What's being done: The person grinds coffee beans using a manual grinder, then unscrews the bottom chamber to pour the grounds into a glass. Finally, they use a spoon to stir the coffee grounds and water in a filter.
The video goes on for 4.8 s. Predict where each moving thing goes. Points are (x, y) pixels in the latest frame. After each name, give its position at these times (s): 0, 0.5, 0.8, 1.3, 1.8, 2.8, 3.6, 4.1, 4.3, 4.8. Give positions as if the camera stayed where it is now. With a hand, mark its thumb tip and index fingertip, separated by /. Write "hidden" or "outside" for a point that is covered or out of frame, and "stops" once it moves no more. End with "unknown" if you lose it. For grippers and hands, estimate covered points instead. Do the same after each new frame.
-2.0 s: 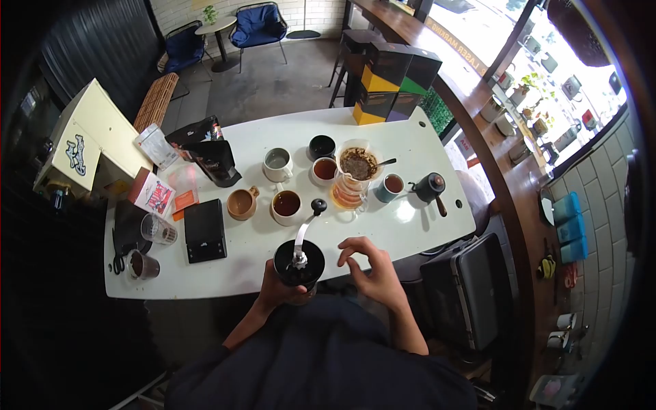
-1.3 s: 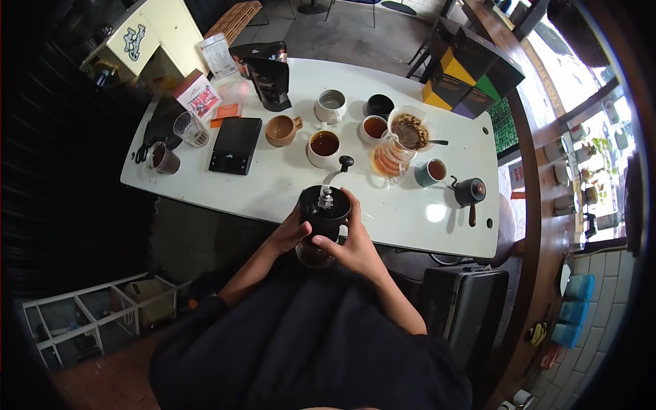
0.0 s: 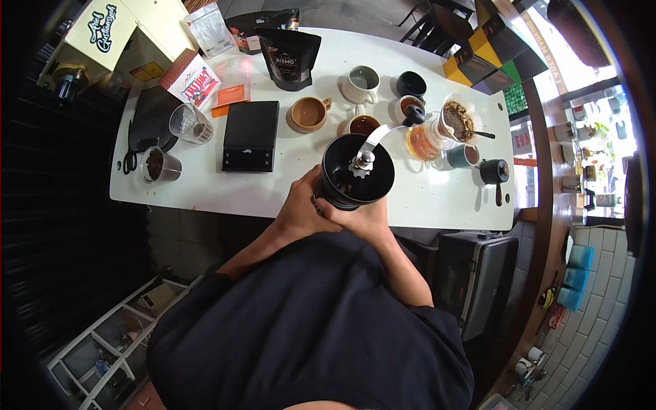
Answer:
black hand-crank grinder top: (355, 174) (330, 164) (309, 138) (320, 121) (307, 113) (297, 109) (304, 116) (296, 118) (286, 119) (291, 110)
glass grinder jar with coffee grounds: (322, 205) (317, 199) (338, 181) (344, 178) (343, 173) (349, 156) (358, 153) (346, 162) stops
left hand: (343, 224)/(338, 173) (332, 218)/(332, 178) (333, 199)/(329, 144) (325, 189)/(321, 122) (321, 160)/(339, 105) (339, 142)/(340, 93) (246, 158)/(255, 58) (338, 186)/(330, 89) (340, 178)/(322, 93) (342, 158)/(333, 103)
right hand: (320, 201)/(332, 175) (310, 203)/(329, 159) (348, 199)/(342, 134) (377, 175)/(352, 138) (387, 156)/(334, 138) (377, 137)/(343, 117) (387, 141)/(350, 118) (376, 135)/(325, 131) (378, 142)/(322, 129) (370, 150)/(340, 133)

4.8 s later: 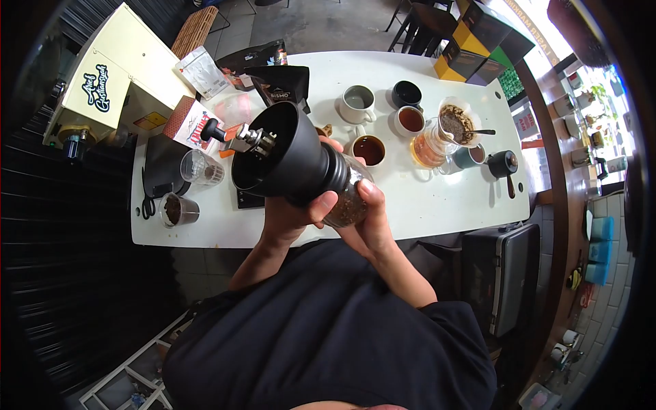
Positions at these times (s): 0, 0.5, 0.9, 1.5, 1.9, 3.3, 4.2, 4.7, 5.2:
black hand-crank grinder top: (287, 156) (290, 156) (318, 190) (316, 232) (302, 246) (324, 190) (341, 174) (353, 201) (363, 214)
glass grinder jar with coffee grounds: (345, 195) (352, 195) (365, 234) (351, 279) (355, 278) (349, 249) (331, 230) (311, 225) (307, 225)
left hand: (340, 196)/(325, 142) (342, 201)/(320, 135) (338, 251)/(349, 185) (328, 286)/(342, 232) (328, 293)/(335, 233) (343, 241)/(345, 188) (336, 257)/(323, 181) (330, 248)/(317, 193) (332, 249)/(304, 199)
right hand: (366, 181)/(339, 166) (370, 186)/(348, 157) (357, 270)/(343, 175) (355, 305)/(320, 232) (340, 307)/(318, 248) (360, 262)/(340, 201) (326, 240)/(343, 184) (359, 239)/(400, 159) (373, 222)/(379, 182)

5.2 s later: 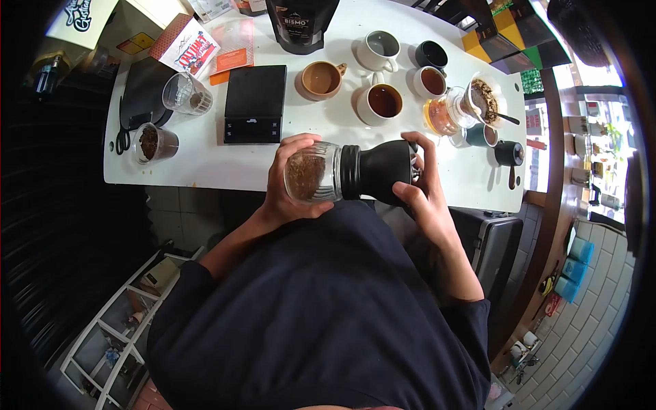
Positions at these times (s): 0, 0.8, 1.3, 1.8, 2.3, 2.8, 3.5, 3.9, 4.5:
black hand-crank grinder top: (381, 171) (399, 118) (373, 125) (360, 146) (436, 171) (466, 199) (480, 207) (477, 220) (544, 225)
glass grinder jar with coffee grounds: (313, 172) (322, 115) (321, 122) (328, 141) (406, 172) (431, 187) (459, 205) (458, 218) (432, 193)
left hand: (336, 204)/(313, 140) (325, 108)/(319, 80) (303, 90)/(338, 92) (313, 118)/(344, 114) (374, 138)/(400, 139) (429, 171)/(444, 162) (424, 176)/(440, 167) (424, 185)/(439, 179) (414, 170)/(438, 168)
right hand: (395, 183)/(406, 139) (413, 101)/(417, 84) (362, 135)/(373, 84) (348, 179)/(375, 76) (458, 220)/(456, 163) (485, 252)/(483, 219) (504, 239)/(506, 206) (516, 224)/(505, 256) (552, 227)/(548, 248)

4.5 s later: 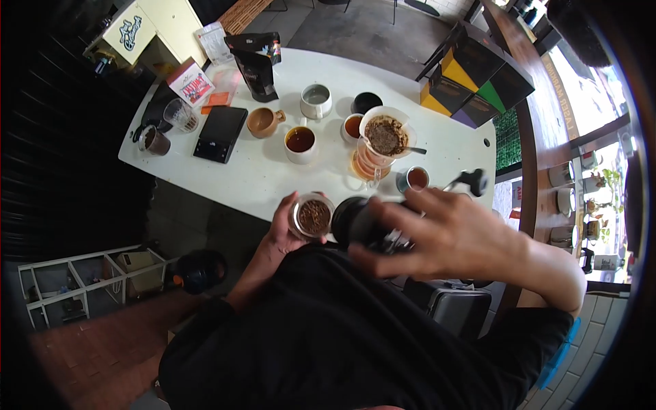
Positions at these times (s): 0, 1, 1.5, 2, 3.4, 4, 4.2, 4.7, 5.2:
black hand-crank grinder top: (366, 225) (471, 133) (478, 147) (488, 161) (363, 222) (372, 216) (417, 242) (413, 268) (404, 210)
glass grinder jar with coffee grounds: (312, 216) (314, 219) (322, 215) (326, 213) (332, 190) (323, 191) (319, 188) (308, 196) (326, 202)
left hand: (292, 190)/(322, 194) (291, 195)/(322, 197) (299, 191)/(330, 194) (304, 188)/(334, 191) (302, 185)/(318, 171) (314, 209)/(318, 172) (301, 209)/(317, 167) (276, 199)/(312, 173) (315, 214)/(326, 183)
right hand: (409, 244)/(362, 253) (504, 110)/(460, 112) (488, 123)/(450, 113) (508, 134)/(451, 104) (387, 195)/(355, 189) (406, 184)/(355, 186) (448, 191)/(394, 196) (431, 189)/(415, 210) (446, 174)/(407, 171)

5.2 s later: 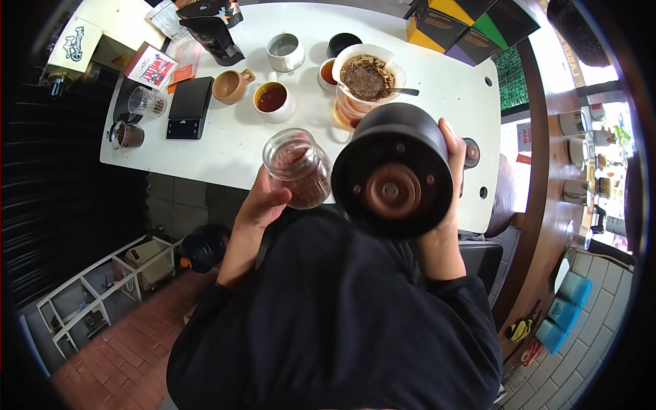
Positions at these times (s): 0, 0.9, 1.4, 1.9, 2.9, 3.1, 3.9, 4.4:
black hand-crank grinder top: (394, 172) (383, 158) (368, 161) (363, 163) (313, 139) (312, 139) (367, 200) (369, 205)
glass grinder jar with coffee grounds: (298, 168) (307, 143) (300, 138) stops
left hand: (284, 187)/(301, 143) (315, 157)/(296, 128) (315, 151)/(289, 124) (306, 167)/(256, 128) (352, 174)/(294, 111) (350, 176)/(296, 108) (379, 256)/(362, 176) (381, 263)/(367, 176)
right hand: (446, 122)/(393, 119) (405, 139)/(357, 154) (407, 137)/(365, 157) (407, 137)/(364, 158) (356, 196)/(342, 181) (393, 176)/(388, 160) (407, 125)/(387, 135) (356, 136)/(340, 148)

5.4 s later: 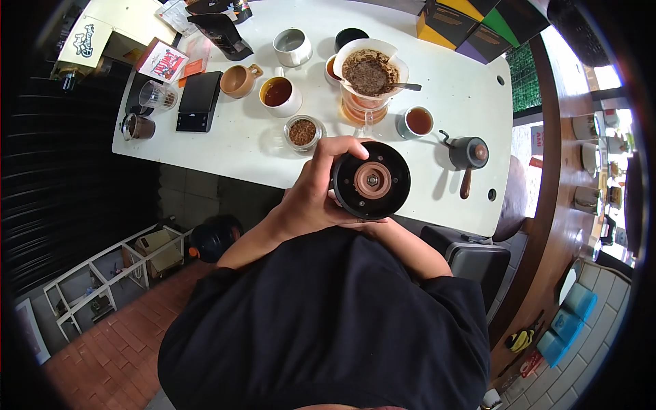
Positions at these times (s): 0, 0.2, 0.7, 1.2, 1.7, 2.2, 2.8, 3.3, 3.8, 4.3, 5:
black hand-crank grinder top: (371, 180) (372, 179) (368, 170) (346, 148) (344, 153) (345, 163) (333, 161) (388, 169) (382, 162) (382, 158) (349, 148)
left hand: (380, 225)/(361, 152) (382, 224)/(366, 152) (382, 210)/(364, 148) (362, 182)/(333, 127) (363, 188)/(330, 129) (363, 203)/(333, 136) (332, 186)/(320, 117) (251, 138)/(255, 99) (261, 139)/(260, 120) (233, 131)/(229, 120) (170, 97)/(145, 104)
right hand: (324, 214)/(323, 168) (317, 229)/(315, 184) (312, 212)/(309, 212) (301, 212)/(296, 225) (302, 204)/(301, 217) (331, 186)/(325, 139) (334, 217)/(365, 142) (370, 192)/(418, 160) (371, 176)/(407, 146) (371, 171)/(403, 137) (293, 161)/(316, 129)

